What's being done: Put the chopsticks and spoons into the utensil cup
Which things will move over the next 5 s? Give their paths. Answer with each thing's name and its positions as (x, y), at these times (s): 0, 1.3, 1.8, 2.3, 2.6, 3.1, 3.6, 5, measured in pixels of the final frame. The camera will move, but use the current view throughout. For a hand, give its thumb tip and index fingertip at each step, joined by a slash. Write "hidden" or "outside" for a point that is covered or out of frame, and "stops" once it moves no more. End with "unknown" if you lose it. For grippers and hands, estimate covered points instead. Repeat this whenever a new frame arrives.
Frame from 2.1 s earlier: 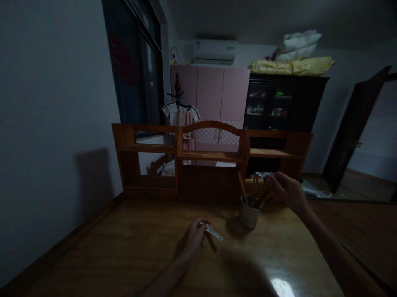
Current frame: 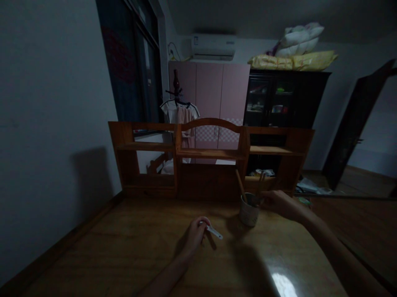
white ceramic spoon: (212, 230) (209, 228) (211, 220) (214, 217) (235, 182) (245, 182) (246, 185) hidden
left hand: (206, 225)/(209, 225) (200, 221)/(201, 214) (205, 220)/(206, 215) (206, 219)/(205, 217) stops
right hand: (260, 205)/(258, 202) (237, 208)/(240, 214) (213, 227)/(213, 227) (215, 220)/(216, 223) (236, 184)/(238, 187) (247, 184)/(250, 184) (248, 187)/(251, 187) (240, 198)/(238, 194)

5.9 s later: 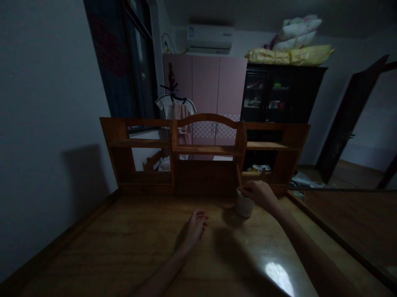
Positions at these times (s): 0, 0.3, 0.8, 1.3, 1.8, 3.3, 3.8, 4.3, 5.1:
perforated metal utensil cup: (244, 205) (244, 205) (244, 205) (244, 205) (244, 205) (226, 224) (224, 222) stops
bunch of wooden chopsticks: (239, 178) (239, 178) (239, 178) (239, 178) (239, 178) (216, 197) (205, 200) (196, 204) (190, 208)
metal spoon: hidden hidden hidden hidden hidden (204, 224) (199, 220) (194, 216) (189, 215)
left hand: (205, 218)/(203, 214) (205, 217)/(203, 214) (205, 217)/(204, 214) (206, 216)/(204, 215) (208, 218)/(206, 215) (221, 225)/(214, 206) unknown
right hand: (240, 188)/(248, 195) (239, 190)/(247, 196) (251, 179)/(254, 187) (295, 184)/(285, 181) (252, 217)/(247, 196) (231, 243)/(227, 212) (229, 240)/(227, 205) (228, 239)/(224, 208) (233, 235)/(224, 210)

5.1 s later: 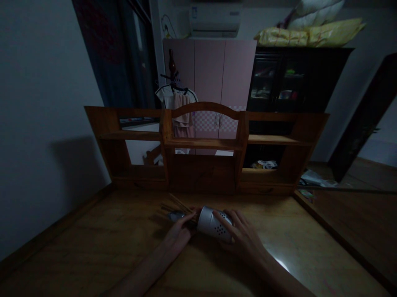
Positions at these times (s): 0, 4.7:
perforated metal utensil cup: (215, 224) (237, 200)
left hand: (196, 212)/(199, 208) (150, 215)/(152, 214)
right hand: (226, 240)/(216, 212) (244, 204)/(241, 197)

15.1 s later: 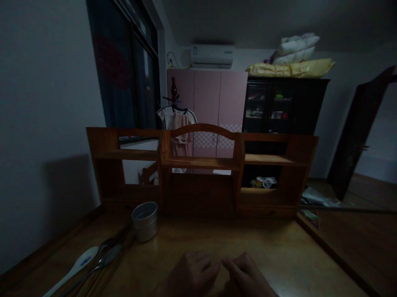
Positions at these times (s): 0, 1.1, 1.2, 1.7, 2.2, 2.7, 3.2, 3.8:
left hand: (215, 274)/(217, 273) (221, 285)/(223, 290) (221, 286)/(223, 291) (221, 294)/(221, 296) (219, 293)/(221, 294) (219, 292)/(221, 288) stops
right hand: (223, 259)/(229, 282) (221, 283)/outside (222, 283)/outside (222, 291)/outside (219, 292)/outside stops

